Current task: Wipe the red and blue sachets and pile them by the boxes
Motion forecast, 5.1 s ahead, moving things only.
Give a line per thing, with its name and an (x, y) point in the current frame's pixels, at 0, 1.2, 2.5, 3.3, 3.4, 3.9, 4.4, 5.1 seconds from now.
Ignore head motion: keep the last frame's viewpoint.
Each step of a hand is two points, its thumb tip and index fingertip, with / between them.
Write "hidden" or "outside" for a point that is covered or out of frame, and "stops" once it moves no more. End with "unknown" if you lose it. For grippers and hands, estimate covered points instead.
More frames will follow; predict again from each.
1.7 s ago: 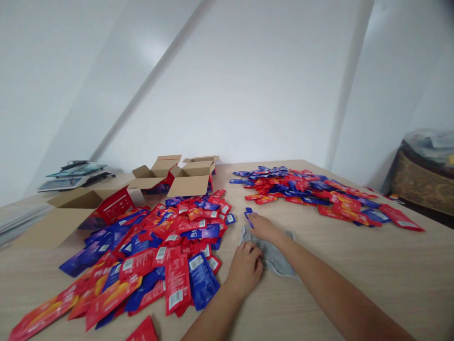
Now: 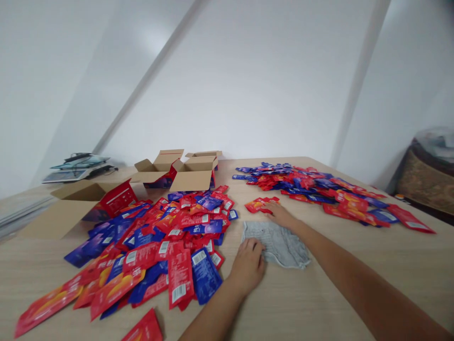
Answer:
red sachet: (257, 207) (271, 232) (265, 230) (268, 232) (266, 233) (262, 211) (271, 230) (261, 210)
red sachet: (269, 201) (282, 204) stops
left hand: (260, 260)/(268, 251) (258, 239)/(259, 223) (263, 241)/(257, 226) (264, 241)/(256, 226) (266, 242)/(255, 227) (271, 245)/(256, 228) stops
right hand: (266, 213)/(261, 207) (274, 245)/(264, 237) (272, 241)/(261, 229) (272, 235)/(261, 223) (272, 240)/(261, 229) (259, 220)/(257, 213) (275, 219)/(269, 206) (259, 219)/(256, 208)

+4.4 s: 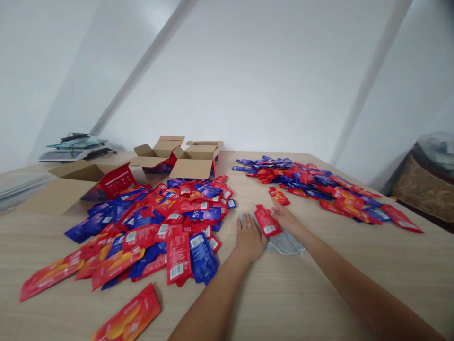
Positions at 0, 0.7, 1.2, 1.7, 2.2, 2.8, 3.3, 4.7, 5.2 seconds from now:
red sachet: (267, 221) (259, 201) (238, 195) (215, 197) stops
red sachet: (279, 196) (279, 196) (279, 196) (275, 193) (276, 205) (276, 215) (279, 216) (272, 218) (260, 215)
right hand: (271, 210)/(266, 198) (256, 210)/(254, 199) (237, 189)/(237, 190) (268, 198)/(269, 192) (278, 206)/(273, 204) (271, 224)/(267, 214) (280, 213)/(272, 201) (275, 219)/(264, 206) (265, 224)/(255, 216)

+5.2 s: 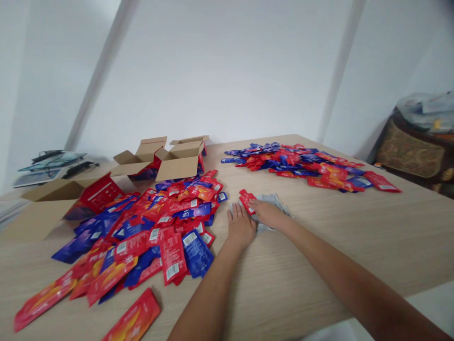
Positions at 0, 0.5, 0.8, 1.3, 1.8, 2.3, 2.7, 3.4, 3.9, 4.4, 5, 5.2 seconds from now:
red sachet: (249, 203) (248, 185) (257, 185) (255, 206) (232, 194) (209, 183) (189, 198) stops
blue sachet: hidden hidden hidden hidden hidden hidden hidden (273, 167) (252, 205) (260, 202) (252, 209) (250, 210)
right hand: (256, 211)/(246, 205) (253, 192)/(249, 181) (266, 187)/(261, 180) (258, 212)/(253, 207) unknown

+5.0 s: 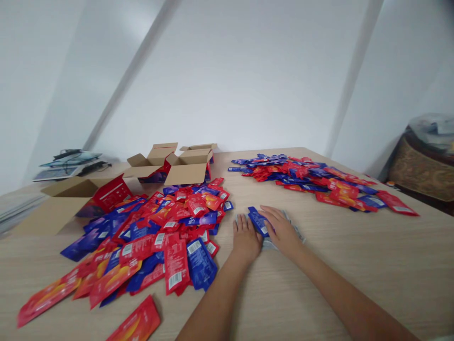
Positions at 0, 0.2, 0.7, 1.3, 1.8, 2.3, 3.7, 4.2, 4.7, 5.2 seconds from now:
blue sachet: (259, 222) (257, 222) (271, 213) (257, 222) (251, 202) (264, 227) (189, 202) stops
blue sachet: hidden hidden hidden hidden hidden hidden hidden hidden (289, 186) (262, 226)
red sachet: hidden hidden hidden hidden hidden hidden hidden (289, 187) (286, 195) (286, 196)
right hand: (267, 222)/(257, 213) (264, 227)/(255, 218) (278, 225)/(269, 216) (266, 234)/(255, 227) (254, 210)/(249, 202) (273, 218)/(266, 208) (229, 178)/(228, 171) (296, 186)/(292, 180) (294, 184)/(286, 183) (268, 219)/(257, 217)

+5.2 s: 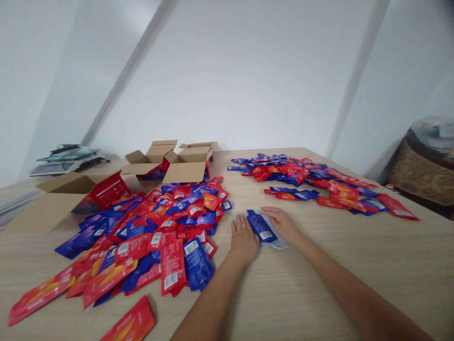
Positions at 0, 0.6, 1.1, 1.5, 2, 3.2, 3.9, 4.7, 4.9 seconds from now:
blue sachet: (261, 226) (277, 217) (257, 224) (269, 218) (258, 225) (258, 214) (250, 219) (198, 199) (181, 192)
right hand: (267, 220)/(256, 217) (278, 220)/(269, 214) (264, 222)/(255, 211) (269, 225)/(263, 217) (264, 223)/(258, 210) (267, 212)/(260, 199) (262, 229)/(251, 220) unknown

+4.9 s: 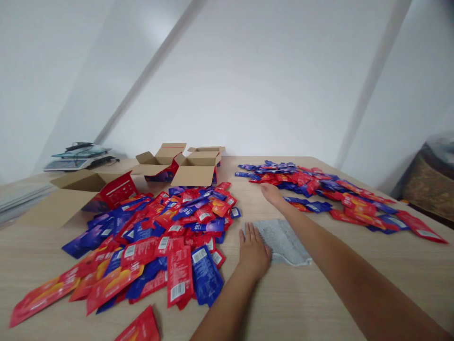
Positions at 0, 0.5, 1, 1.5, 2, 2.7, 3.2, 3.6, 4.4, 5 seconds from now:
blue sachet: (297, 201) (296, 196) (269, 234) (276, 225) (274, 237) (282, 224) (270, 234) (267, 231) (262, 210) (266, 222)
right hand: (266, 194)/(267, 189) (294, 197)/(287, 192) (277, 229)/(264, 223) (281, 233)/(273, 223) (286, 222)/(279, 207) (283, 233)/(278, 224) (279, 231)/(268, 218) (271, 242)/(263, 233) (266, 213)/(270, 204) (269, 233)/(265, 221)

